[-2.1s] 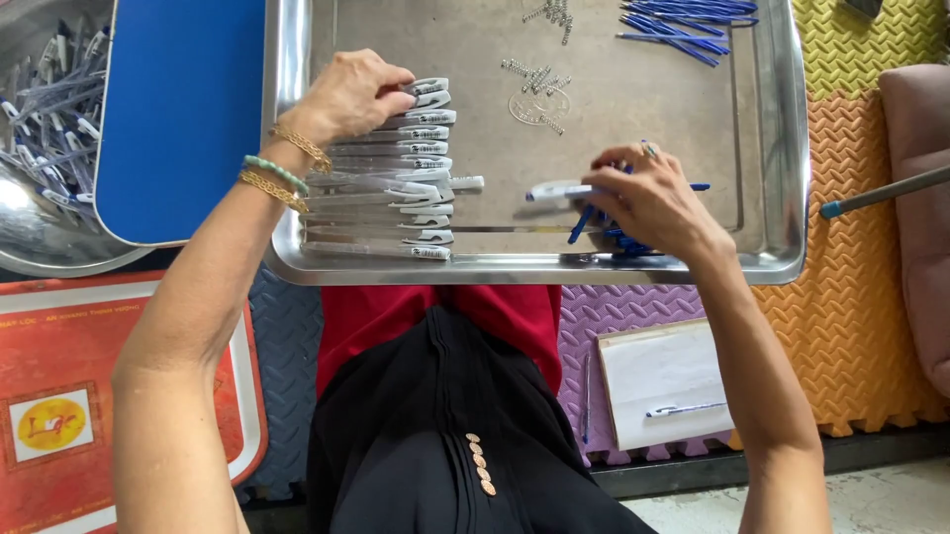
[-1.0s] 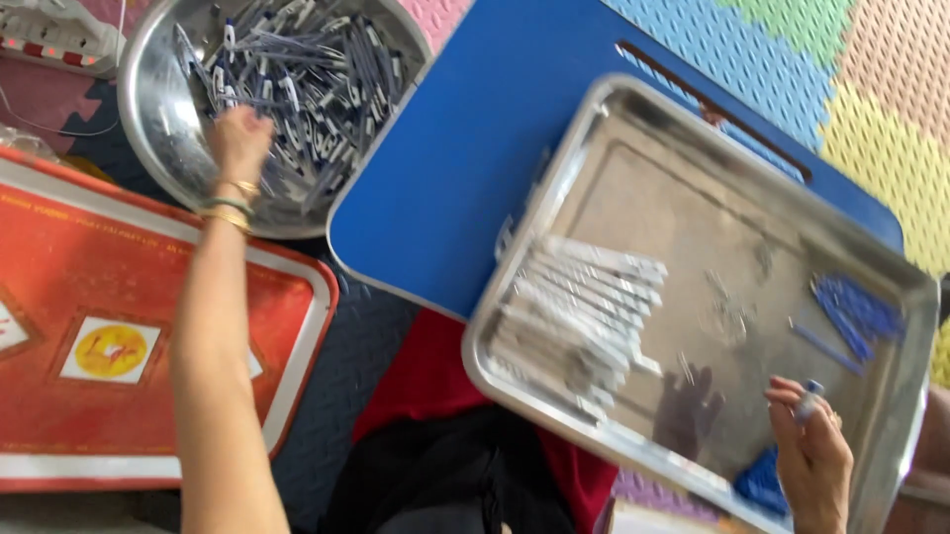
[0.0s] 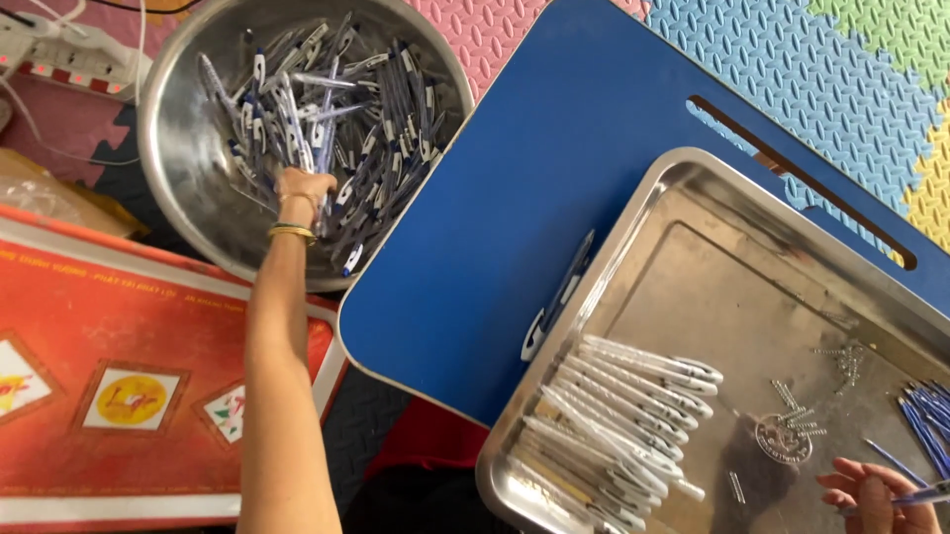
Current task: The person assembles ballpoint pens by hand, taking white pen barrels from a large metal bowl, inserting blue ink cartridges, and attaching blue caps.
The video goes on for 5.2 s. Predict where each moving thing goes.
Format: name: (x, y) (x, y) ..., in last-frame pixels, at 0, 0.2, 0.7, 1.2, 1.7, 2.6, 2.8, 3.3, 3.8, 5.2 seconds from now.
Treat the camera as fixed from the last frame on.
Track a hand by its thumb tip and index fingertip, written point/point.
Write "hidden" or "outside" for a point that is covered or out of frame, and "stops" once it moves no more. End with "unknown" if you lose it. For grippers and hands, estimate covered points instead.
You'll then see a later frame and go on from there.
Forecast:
white and blue ballpoint pen: (923, 494) (920, 494) outside outside outside outside outside outside outside outside
bunch of ballpoint pens: (304, 136) (276, 144) (368, 217) (531, 288) (538, 316) stops
clear pen with white clip: hidden hidden hidden hidden (516, 235) outside outside outside outside outside
left hand: (336, 184)/(311, 183) (304, 196)/(282, 190) (372, 259)/(353, 267) (531, 292)/(493, 272) (481, 250)/(478, 237) outside outside outside outside outside
right hand: (874, 475)/(859, 469) (870, 475)/(857, 471) (890, 507)/(879, 507) outside outside outside/(721, 507) outside/(762, 505) outside outside (922, 526)/(882, 523)

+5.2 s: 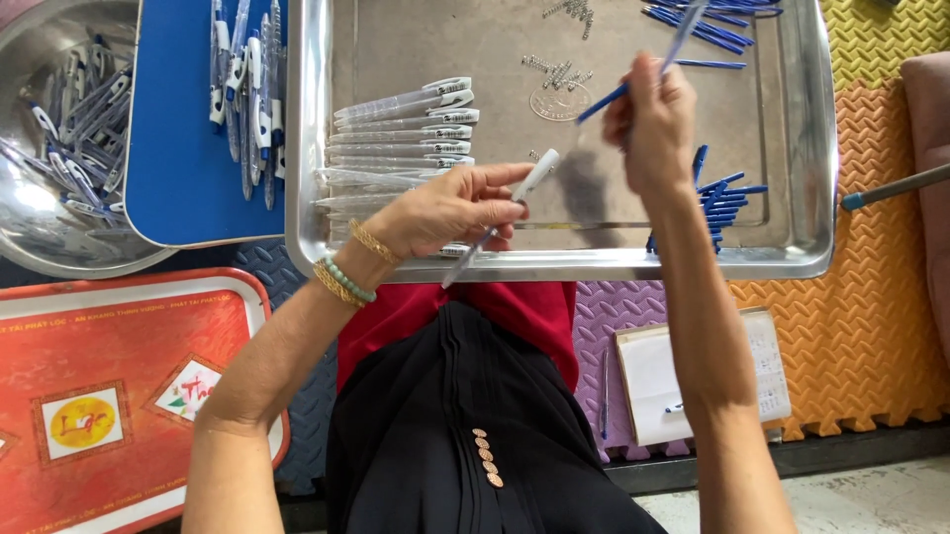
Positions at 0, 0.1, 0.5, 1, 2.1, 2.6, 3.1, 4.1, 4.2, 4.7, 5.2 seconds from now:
white and blue ballpoint pen: (683, 33) (710, 30) (778, 58) (787, 89) (662, 39) (716, 4) (654, 100) (605, 141) (605, 156) (637, 59) (736, 30)
clear pen with white clip: (502, 217) (494, 197) (478, 134) (458, 55) (398, 84) (387, 77) stops
clear pen with white clip: hidden hidden hidden hidden hidden hidden (328, 115) (461, 164) (464, 169) (492, 177) (492, 164)
blue pen plunger cap: (601, 104) (627, 86) (699, 116) (714, 158) hidden hidden hidden hidden hidden hidden hidden
blue pen plunger cap: hidden hidden hidden hidden hidden hidden hidden hidden hidden (524, 116) (666, 105)
blue ink cartridge: hidden hidden (560, 123) (586, 92) (653, 59) (665, 53) stops
left hand: (517, 216)/(543, 172) (515, 198)/(541, 167) (518, 101)/(510, 98) (473, 66)/(482, 66) (367, 78)/(409, 62) (267, 80)/(246, 96) (350, 125)/(365, 84) (480, 174)/(491, 125) (485, 174)/(491, 128) (505, 185)/(530, 151) (488, 177)/(481, 180)
right hand: (640, 57)/(627, 86) (670, 47)/(655, 70) (742, 77)/(728, 93) (770, 126)/(763, 134) (691, 64)/(698, 57) (690, 58)/(682, 66) (577, 105)/(580, 108) (513, 135)/(522, 127) (500, 144)/(515, 143) (561, 87)/(537, 97) (702, 51)/(690, 79)

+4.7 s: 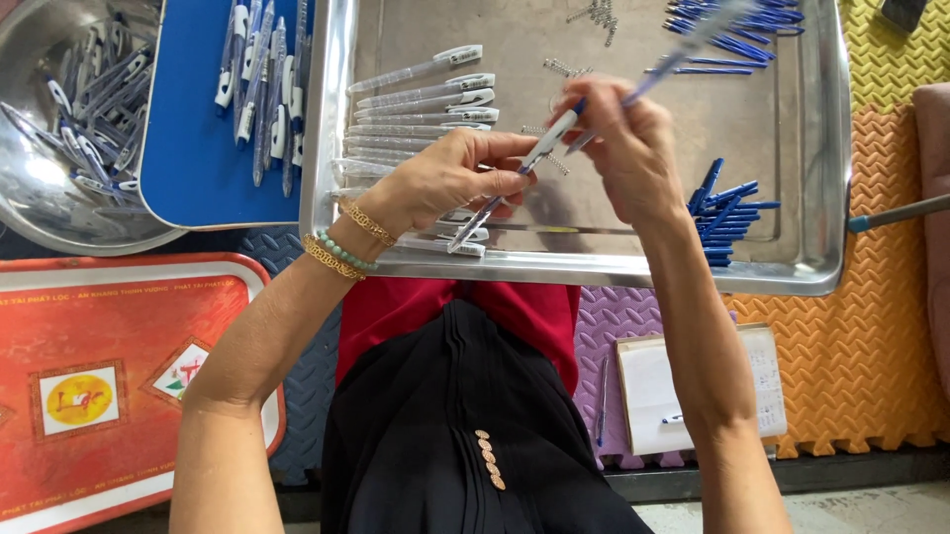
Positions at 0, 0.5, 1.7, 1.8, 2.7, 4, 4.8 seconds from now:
white and blue ballpoint pen: (668, 67) (762, 46) (677, 73) (690, 69) (697, 74) (700, 92) (726, 214)
clear pen with white clip: (518, 174) (516, 162) (515, 68) (485, 61) (406, 61) (419, 70) (419, 70)
blue pen plunger cap: (577, 108) (697, 113) (644, 211) (644, 211) (644, 211) (644, 211) hidden
left hand: (526, 183)/(552, 152) (508, 175)/(502, 177) (523, 62)/(540, 62) (499, 62)/(494, 77) (408, 66)/(415, 60) (562, 162)/(570, 95) (395, 26)/(387, 43)
right hand: (591, 90)/(565, 98) (727, 65)/(713, 92) (699, 96)/(708, 87) (708, 105)/(716, 81) (697, 106)/(716, 91) (702, 124)/(713, 132) (731, 224)/(728, 211)

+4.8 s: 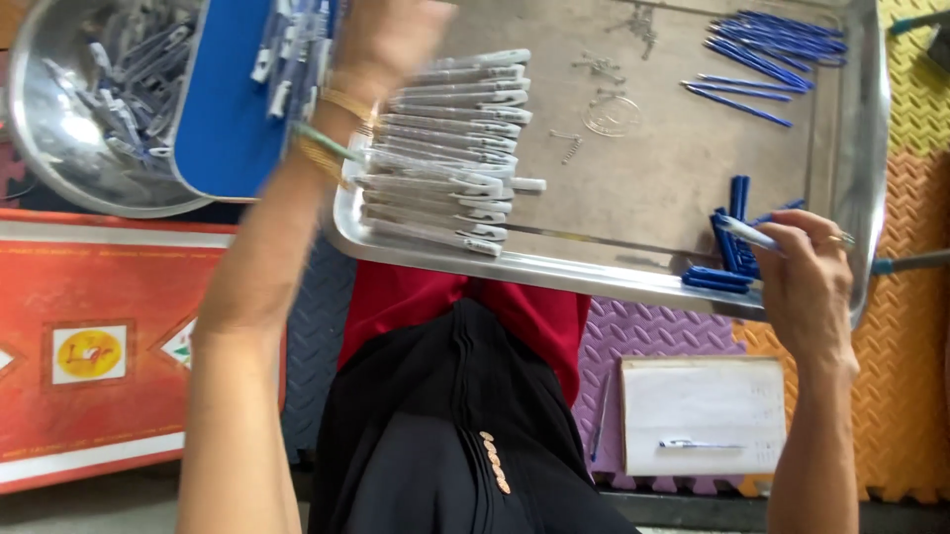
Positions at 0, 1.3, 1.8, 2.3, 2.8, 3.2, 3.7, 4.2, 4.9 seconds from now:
white and blue ballpoint pen: (750, 234) (614, 138) (672, 98) (739, 142) (684, 193) (686, 203) (711, 110) (812, 66) (683, 106)
clear pen with white clip: hidden (392, 58) (537, 176) (547, 190) (544, 191) (544, 200) (542, 212) (524, 224) (564, 109)
blue pen plunger cap: hidden hidden hidden hidden hidden hidden (602, 144) (727, 107) (756, 147)
left hand: (439, 16)/(429, 32) (395, 68)/(381, 47) (480, 250)/(531, 194) (543, 198)/(574, 163) (545, 195)/(572, 159) (551, 202)/(571, 160) (547, 213)/(576, 177) (548, 219)/(578, 201) (585, 113)/(578, 113)
right hand: (754, 245)/(753, 232) (579, 182)/(547, 159) (616, 142)/(595, 139) (698, 140)/(646, 147) (590, 179)/(602, 165) (572, 181)/(586, 175) (642, 132)/(612, 142) (773, 66)/(758, 90) (649, 110)/(617, 117)

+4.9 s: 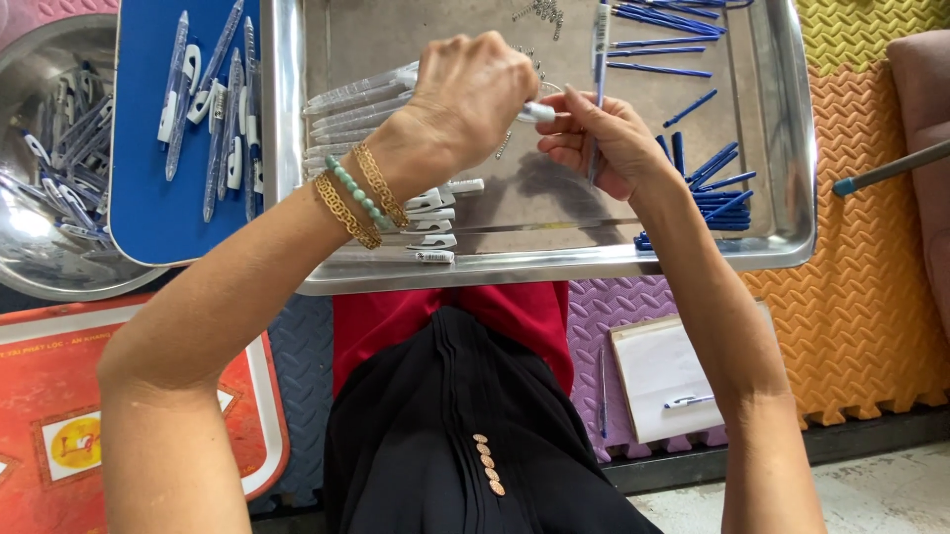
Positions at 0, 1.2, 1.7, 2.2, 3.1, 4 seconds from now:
white and blue ballpoint pen: (600, 82) (727, 106) (754, 137) (735, 139) (689, 187) (637, 47)
clear pen with white clip: (497, 104) (551, 148) (542, 126) (393, 151) (384, 148) (384, 148)
blue ink cartridge: hidden (638, 168) (723, 212) (699, 207) (696, 213) hidden
left hand: (509, 108)/(501, 109) (554, 168)/(555, 167) (546, 134)/(552, 131) (400, 162)/(401, 120) (235, 115)/(213, 103) (226, 152)/(210, 123)
right hand: (568, 92)/(541, 105) (683, 157)/(683, 172) (734, 180)/(734, 185) (723, 164)/(719, 155) (715, 210)/(707, 185) (686, 45)/(679, 40)

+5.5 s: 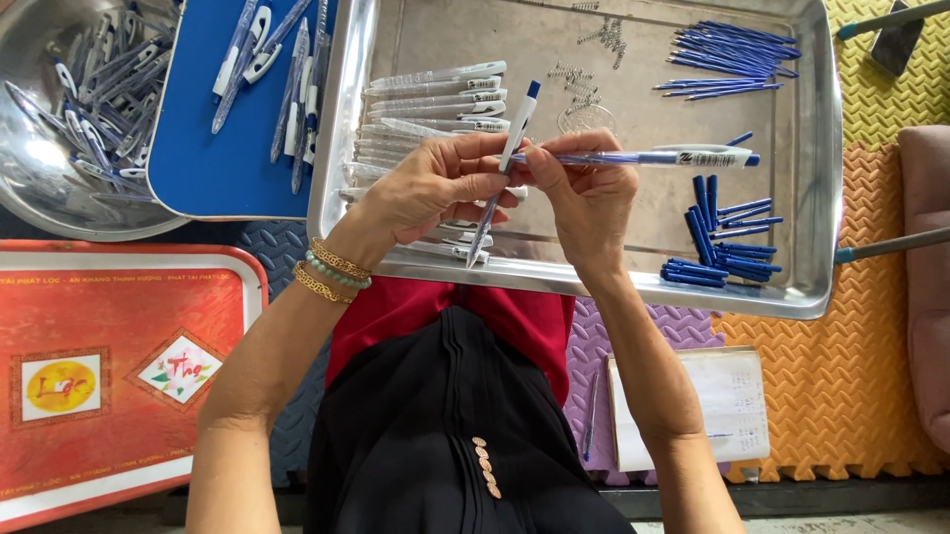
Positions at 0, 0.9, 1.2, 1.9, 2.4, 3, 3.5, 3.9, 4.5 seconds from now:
white and blue ballpoint pen: (638, 157) (679, 94) (664, 63) (812, 81) (749, 147) (598, 207) (673, 99) (783, 70) (800, 201)
clear pen with white clip: (503, 174) (526, 189) (540, 185) (537, 201) (526, 195) (510, 127) (496, 72) (433, 64) (435, 67)
blue pen plunger cap: (533, 90) (582, 112) (600, 106) hidden hidden hidden hidden hidden hidden
blue ink cartridge: hidden hidden hidden (683, 136) (630, 192) (620, 206) (694, 118) (708, 110) (708, 110)
left hand: (505, 182)/(525, 141) (527, 197)/(556, 164) (545, 193)/(571, 163) (554, 201)/(576, 175) (547, 194)/(574, 170) (547, 123)/(552, 122) (519, 82)/(512, 89) (443, 67)/(452, 68) (299, 58)/(288, 74)
right hand: (533, 151)/(545, 141) (606, 107)/(577, 102) (616, 74)/(601, 101) (772, 97)/(760, 120) (721, 184)/(739, 178) (635, 209)/(638, 189) (722, 117)/(715, 105) (761, 91)/(759, 126) (760, 198)/(725, 216)

